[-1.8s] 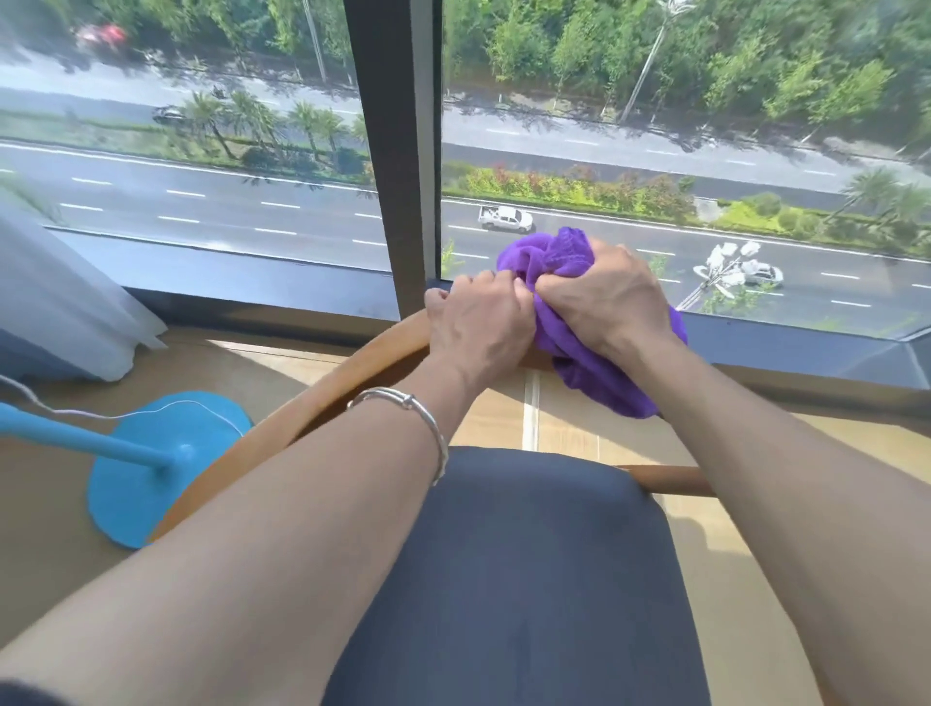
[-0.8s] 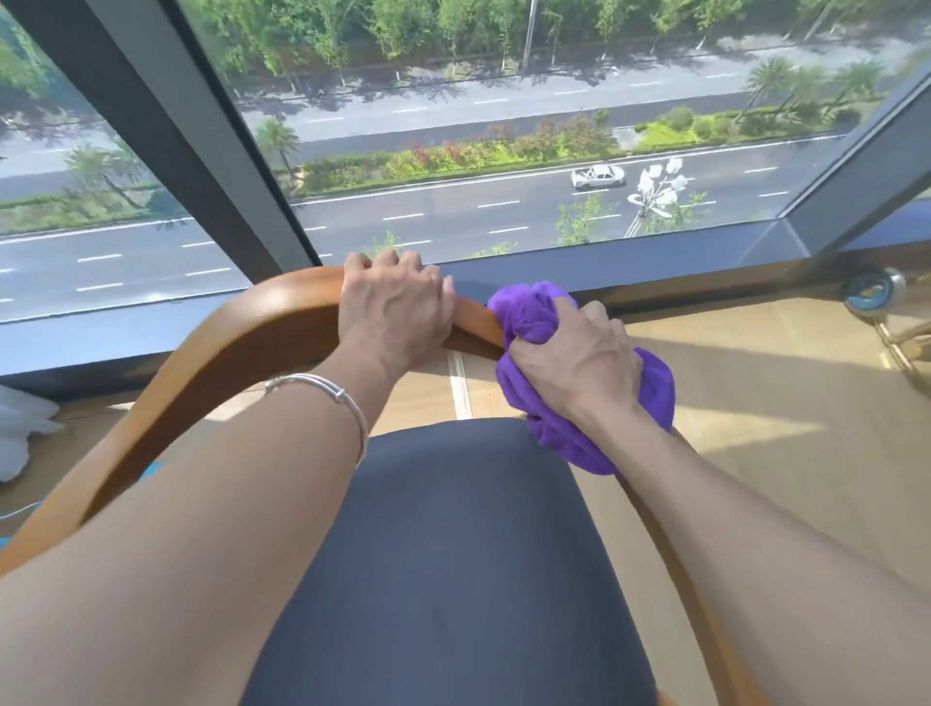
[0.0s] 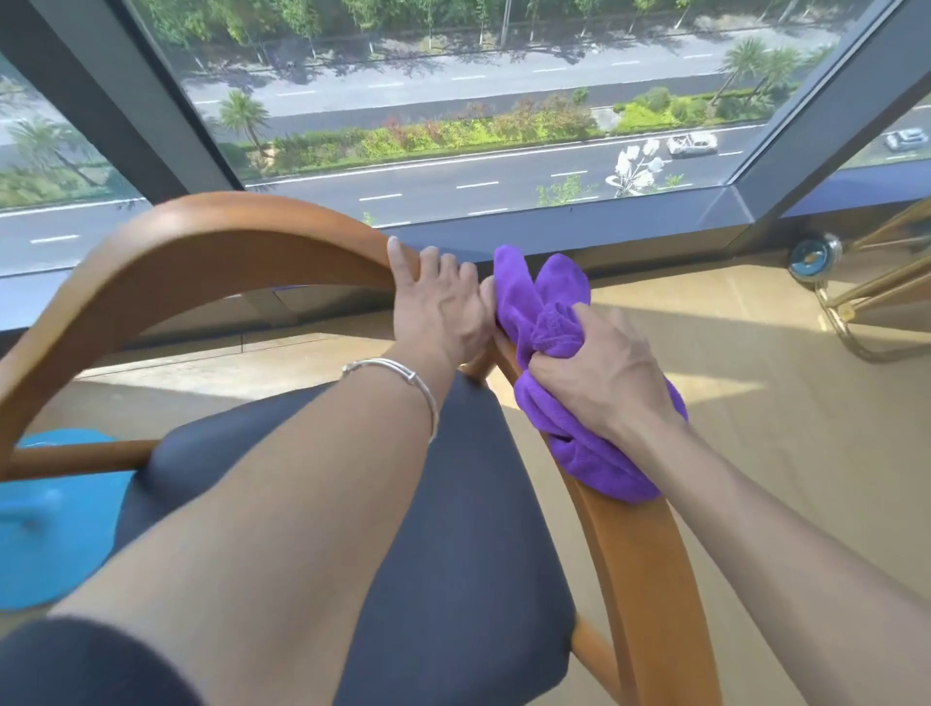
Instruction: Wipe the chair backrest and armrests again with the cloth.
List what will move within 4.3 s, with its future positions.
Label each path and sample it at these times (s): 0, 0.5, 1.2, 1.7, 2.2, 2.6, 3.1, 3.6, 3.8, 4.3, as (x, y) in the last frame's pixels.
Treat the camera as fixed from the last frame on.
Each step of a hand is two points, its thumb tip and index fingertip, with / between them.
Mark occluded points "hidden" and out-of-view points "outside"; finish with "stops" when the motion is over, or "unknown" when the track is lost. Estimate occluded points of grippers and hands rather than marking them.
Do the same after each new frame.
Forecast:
purple cloth: (567, 371) (565, 370) (638, 592) (659, 671) (602, 584) (434, 602) (413, 585) (338, 574) (432, 501) (288, 576)
left hand: (482, 280)/(450, 285) (479, 280)/(456, 264) (565, 411)/(574, 346) (610, 441)/(570, 366) (449, 531)/(453, 500) (259, 617)/(246, 555) (235, 618)/(222, 560) (221, 600)/(195, 555) (239, 592)/(207, 548) (214, 611)/(203, 555)
right hand: (546, 349)/(569, 356) (518, 366)/(533, 292) (584, 580)/(600, 541) (613, 682)/(613, 635) (513, 593)/(530, 567) (342, 669)/(383, 578) (357, 602)/(378, 552) (323, 604)/(322, 574) (428, 512)/(431, 489) (199, 632)/(245, 546)

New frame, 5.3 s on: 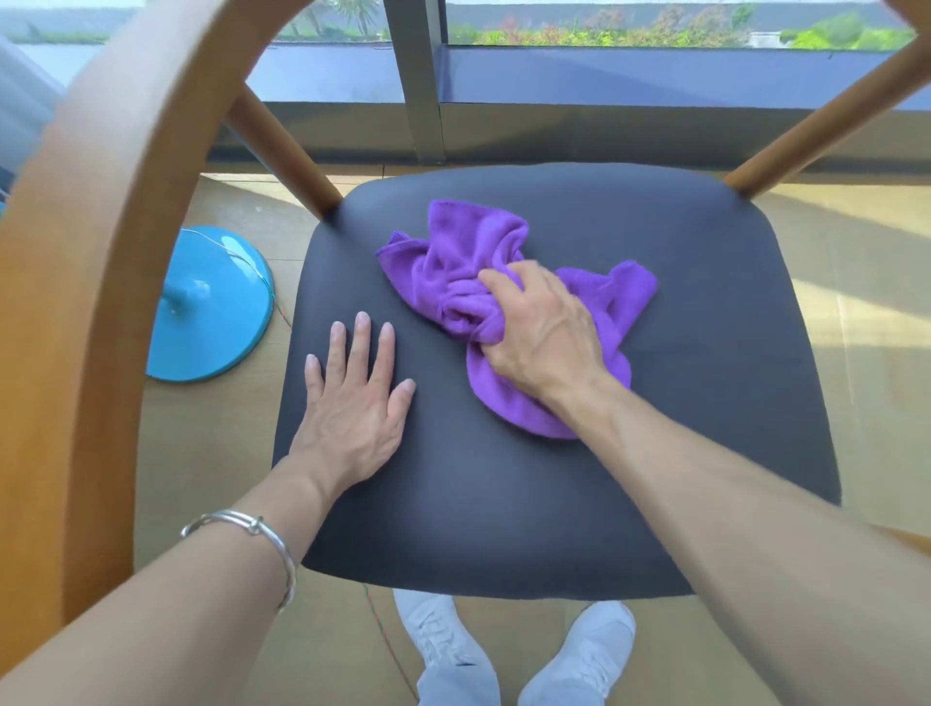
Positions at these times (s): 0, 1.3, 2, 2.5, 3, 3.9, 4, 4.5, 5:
purple cloth: (509, 309) (505, 366) outside outside outside outside outside outside outside
left hand: (402, 379)/(382, 321) (392, 400)/(384, 329) (795, 269)/(773, 210) outside outside outside outside (686, 88)/(654, 34) outside
right hand: (484, 334)/(486, 283) (478, 401)/(485, 354) outside outside outside outside outside outside outside

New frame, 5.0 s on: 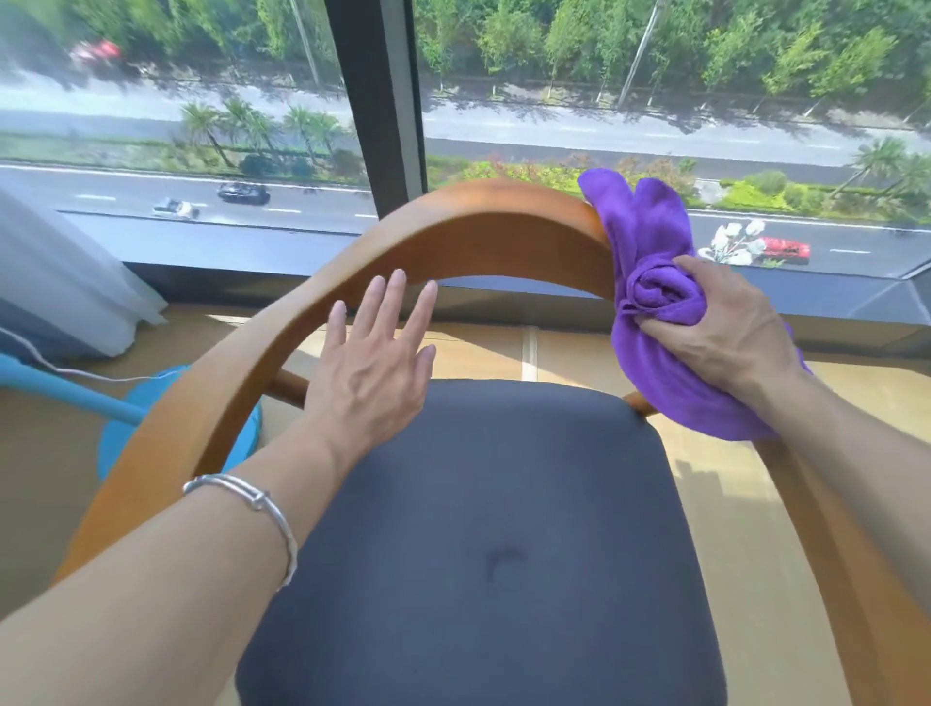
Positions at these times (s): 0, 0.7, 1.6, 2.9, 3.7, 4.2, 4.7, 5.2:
purple cloth: (669, 306) (507, 231) (283, 331) outside outside (118, 646) outside (171, 572)
left hand: (428, 341)/(423, 282) (403, 296)/(364, 220) (191, 460)/(185, 380) outside outside outside/(24, 527) outside/(43, 635) (73, 542)/(104, 456)
right hand: (636, 320)/(654, 276) (470, 209)/(479, 185) (210, 339)/(252, 327) outside outside outside/(33, 670) outside/(46, 661) (110, 553)/(119, 465)

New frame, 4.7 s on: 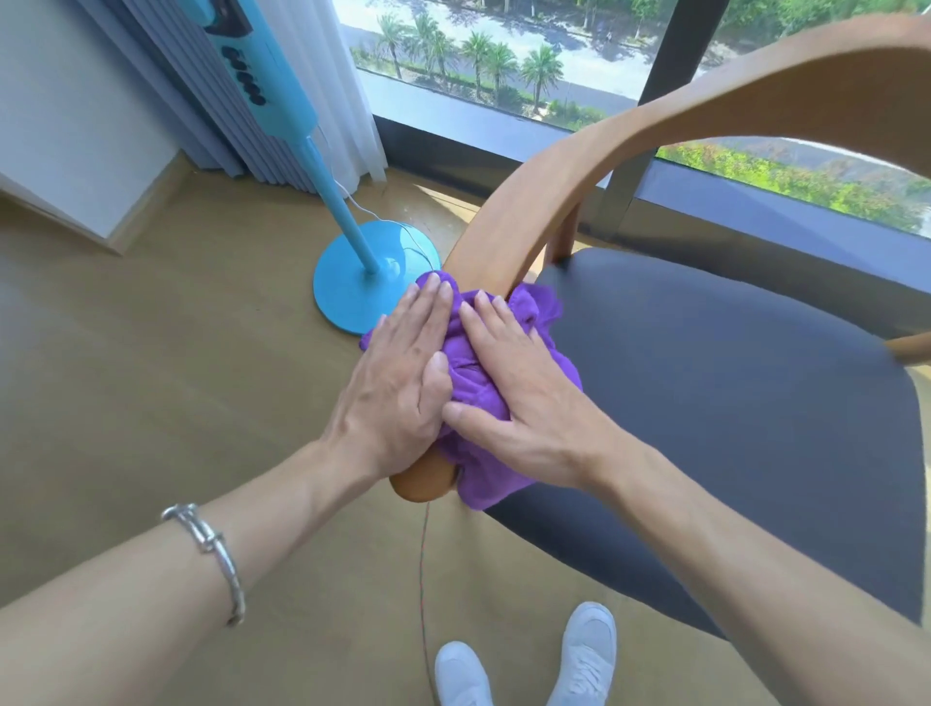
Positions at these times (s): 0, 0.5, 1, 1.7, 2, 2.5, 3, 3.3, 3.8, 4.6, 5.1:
purple cloth: (477, 386) (513, 290) (504, 313) (469, 388) (512, 293) (616, 169) (717, 121) (801, 103) outside outside outside
left hand: (441, 346)/(445, 288) (484, 227)/(480, 190) (483, 262)/(482, 214) (448, 340)/(448, 297) (490, 241)/(490, 209) (601, 116)/(592, 107) (712, 69)/(710, 57) (823, 27)/(819, 18) outside outside outside
right hand: (453, 407)/(459, 298) (506, 243)/(496, 197) (508, 276)/(500, 230) (470, 351)/(451, 295) (524, 241)/(502, 207) (640, 111)/(608, 96) (745, 59)/(731, 68) (853, 34)/(844, 32) outside outside outside

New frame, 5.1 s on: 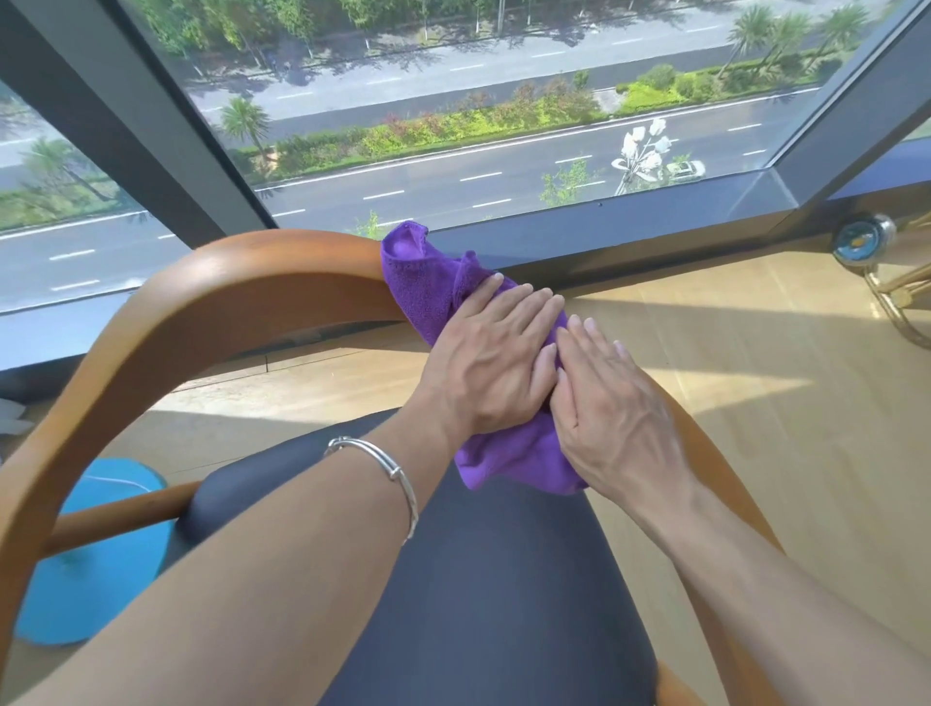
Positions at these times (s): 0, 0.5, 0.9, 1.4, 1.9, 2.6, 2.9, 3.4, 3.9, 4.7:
purple cloth: (487, 357) (511, 383) (476, 428) (398, 582) (371, 643) (363, 605) (355, 573) (374, 677) (305, 640) (243, 694)
left hand: (546, 340)/(540, 302) (578, 362)/(573, 326) (521, 408)/(521, 356) (385, 617)/(397, 561) (370, 647)/(363, 567) (339, 608)/(332, 538) (319, 581)/(316, 516) outside/(334, 658) (263, 676)/(260, 594) outside/(194, 657)
right hand: (564, 368)/(568, 336) (575, 430)/(596, 360) (568, 430)/(545, 395) (423, 693)/(416, 648) outside/(391, 575) (332, 641)/(355, 536) (323, 593)/(328, 509) outside/(362, 659) (281, 687)/(290, 612) outside

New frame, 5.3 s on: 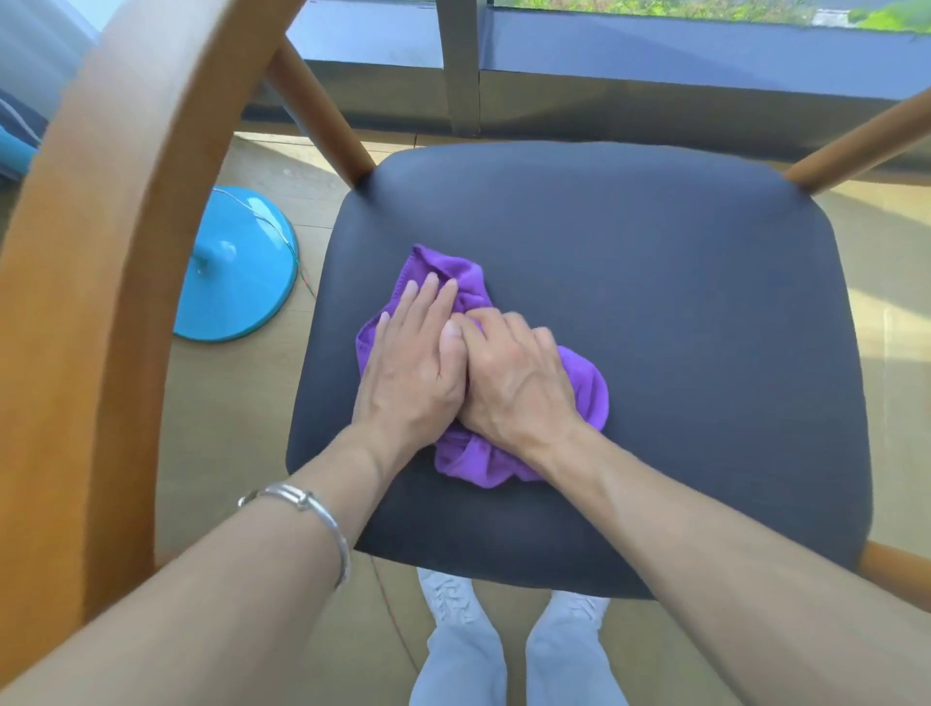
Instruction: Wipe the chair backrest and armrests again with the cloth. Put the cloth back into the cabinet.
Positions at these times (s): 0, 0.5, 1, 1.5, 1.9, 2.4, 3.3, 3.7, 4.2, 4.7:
purple cloth: (468, 371) (544, 247) (574, 374) (577, 387) (565, 301) (711, 241) (685, 326) (735, 358) hidden hidden
left hand: (453, 322)/(452, 275) (537, 203)/(530, 173) (566, 400)/(552, 343) (543, 368)/(542, 331) (502, 282)/(477, 230) (522, 297)/(513, 239) (544, 411)/(528, 354) (567, 338)/(556, 259) unknown
right hand: (459, 369)/(465, 344) (522, 259)/(559, 156) (553, 480)/(586, 369) (527, 423)/(543, 309) (526, 303)/(540, 224) (708, 255)/(741, 215) (687, 330)/(714, 274) (753, 367)/(770, 302) unknown

